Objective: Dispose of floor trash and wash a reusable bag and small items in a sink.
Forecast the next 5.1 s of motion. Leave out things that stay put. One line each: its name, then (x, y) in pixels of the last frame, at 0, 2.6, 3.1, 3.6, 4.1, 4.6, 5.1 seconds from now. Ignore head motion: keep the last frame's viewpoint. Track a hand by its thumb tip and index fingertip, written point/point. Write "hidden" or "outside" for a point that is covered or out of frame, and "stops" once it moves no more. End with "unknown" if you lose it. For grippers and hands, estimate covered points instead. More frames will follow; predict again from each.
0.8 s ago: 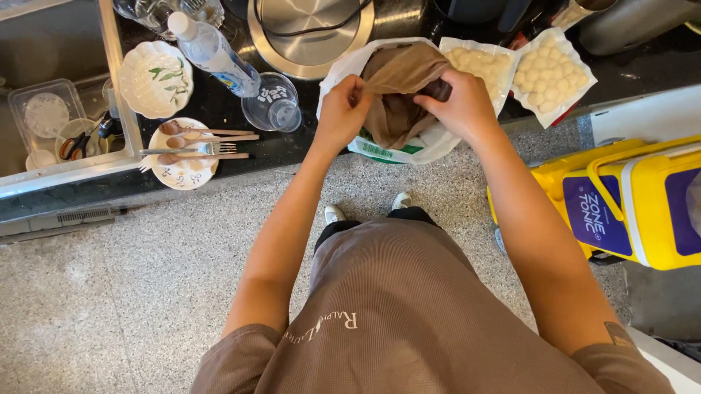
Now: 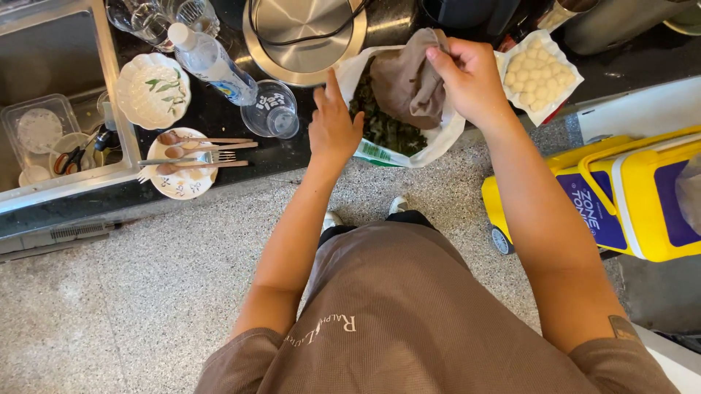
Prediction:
brown cloth filter bag: (414, 79) hidden hidden (544, 65) (424, 87) (419, 87) (442, 92)
left hand: (361, 117)/(327, 68) (390, 66)/(354, 20) (431, 115)/(458, 114) (437, 55)/(444, 51) (399, 59)/(405, 48) (390, 58)/(396, 60) (408, 53)/(410, 49)

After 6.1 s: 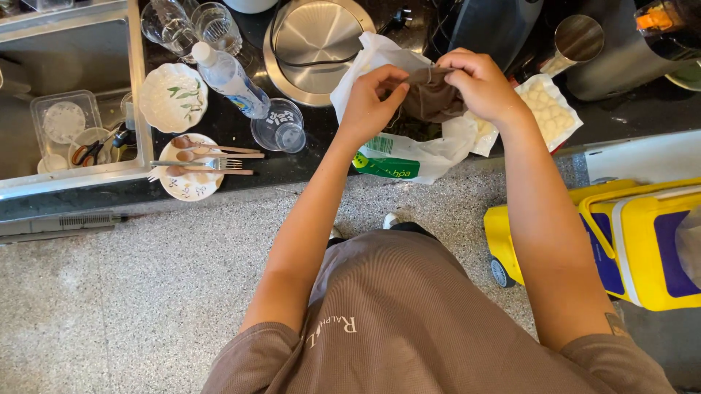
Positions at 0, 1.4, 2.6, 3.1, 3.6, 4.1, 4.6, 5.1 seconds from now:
brown cloth filter bag: (433, 94) (419, 98) (497, 116) (393, 231) outside outside outside outside
left hand: (408, 90)/(408, 81) (413, 48)/(409, 65) (357, 151)/(388, 119) (307, 275)/(339, 239) outside outside outside outside
right hand: (446, 78)/(439, 80) (432, 104)/(439, 80) (567, 76)/(527, 66) (428, 183)/(394, 192) outside outside outside outside

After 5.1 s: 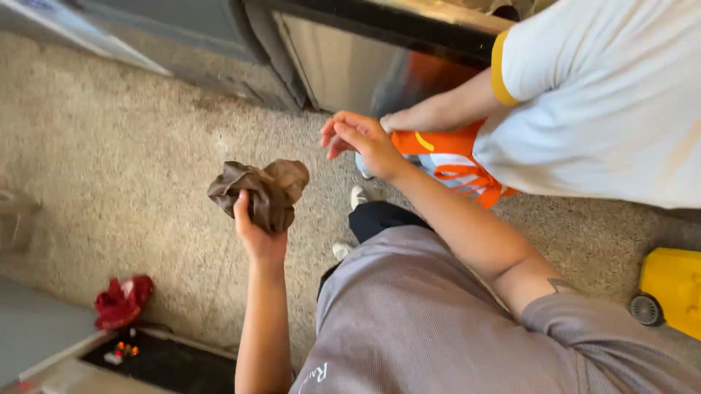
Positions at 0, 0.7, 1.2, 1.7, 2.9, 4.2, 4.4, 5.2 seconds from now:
brown cloth filter bag: (260, 192) outside outside outside outside outside outside outside
left hand: (242, 201)/(253, 181) outside outside outside outside outside outside outside
right hand: (339, 132)/(328, 139) outside outside outside outside outside outside outside

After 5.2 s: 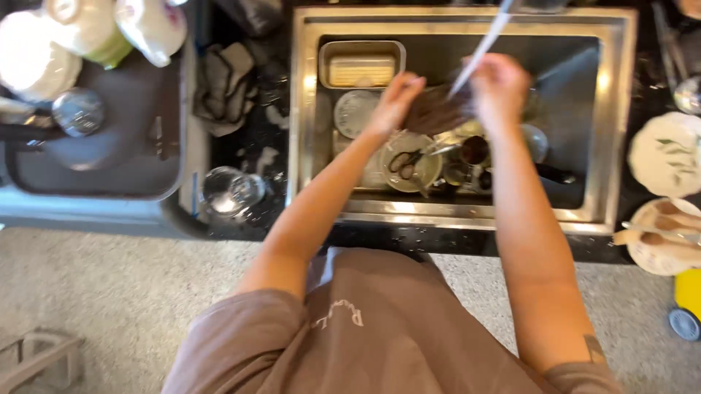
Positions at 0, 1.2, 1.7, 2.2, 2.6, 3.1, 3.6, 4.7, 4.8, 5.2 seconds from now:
brown cloth filter bag: (440, 108) (412, 79) (424, 106) (446, 137) (437, 114) (452, 125) (421, 111) (453, 175) (449, 170) (444, 162)
left hand: (421, 86)/(421, 85) outside/(415, 10) (457, 130)/(450, 128) (470, 79)/(455, 88) (427, 122)/(422, 103) (462, 102)/(456, 96) (426, 26)/(441, 59) (436, 170)/(464, 155) (445, 160)/(448, 147) (431, 168)/(426, 165)
right hand: (472, 64)/(472, 65) (432, 123)/(427, 129) (430, 98)/(423, 95) (441, 134)/(435, 133) (442, 117)/(436, 102) (447, 116)/(437, 118) (410, 115)/(416, 110) (444, 178)/(439, 179) (431, 178)/(436, 178) (446, 171)/(452, 168)

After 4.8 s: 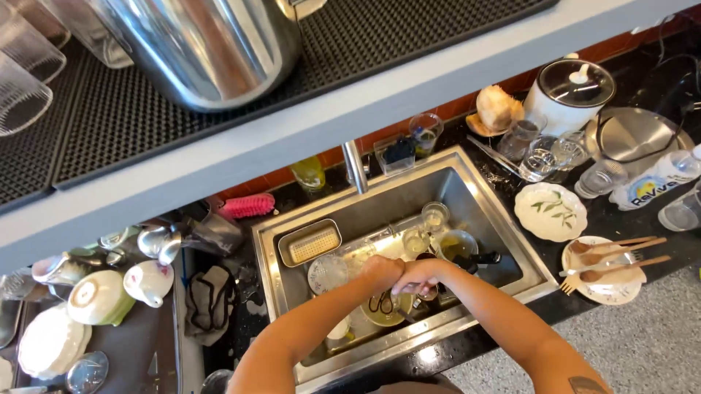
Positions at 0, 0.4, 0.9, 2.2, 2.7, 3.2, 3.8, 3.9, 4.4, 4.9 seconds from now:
brown cloth filter bag: (407, 282) (401, 278) (404, 284) (355, 235) (395, 199) (401, 227) (384, 223) (392, 224) (386, 221) (313, 237)
left hand: (399, 276)/(397, 265) (395, 287)/(390, 286) (401, 285)/(409, 267) (348, 219)/(348, 236) (390, 191)/(388, 186) (392, 207)/(389, 202) (360, 190)/(369, 188) (359, 191)/(371, 193) (356, 188)/(359, 186) (254, 222)/(266, 228)
right hand: (397, 296)/(403, 294) (405, 284)/(410, 280) (405, 298)/(412, 291) (367, 163)/(369, 153) (400, 202)/(395, 195) (389, 207)/(391, 210) (402, 230)/(402, 234) (415, 226)/(411, 230) (414, 233)/(413, 236) (359, 240)/(364, 234)

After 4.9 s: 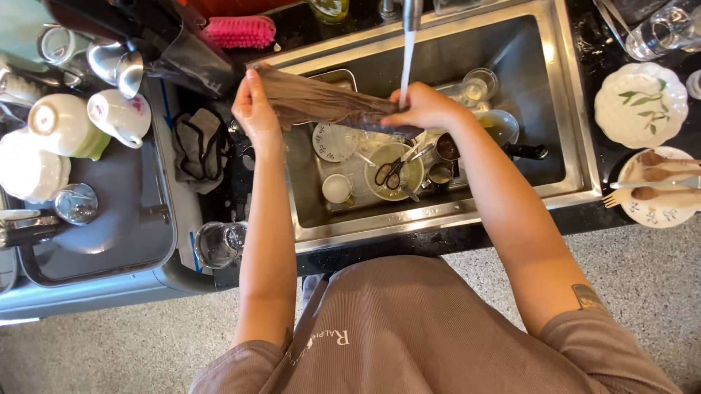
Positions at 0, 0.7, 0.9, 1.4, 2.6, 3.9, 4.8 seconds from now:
brown cloth filter bag: (329, 105) (456, 120) (429, 109) (412, 111) (394, 133) (437, 134) (397, 162)
chrome faucet handle: (388, 9) (388, 9) (388, 9) (388, 9) (388, 9) outside outside
left hand: (254, 72)/(270, 83) (455, 87)/(460, 85) (415, 109)/(422, 104) (383, 92)/(386, 108) (388, 136)/(390, 124) (408, 28)/(414, 13) (395, 167)/(390, 165)
right hand: (386, 118)/(393, 111) (474, 101)/(453, 97) (442, 86)/(434, 88) (439, 85)/(439, 97) (388, 155)/(399, 149) (420, 142)/(420, 144) (402, 163)/(408, 160)

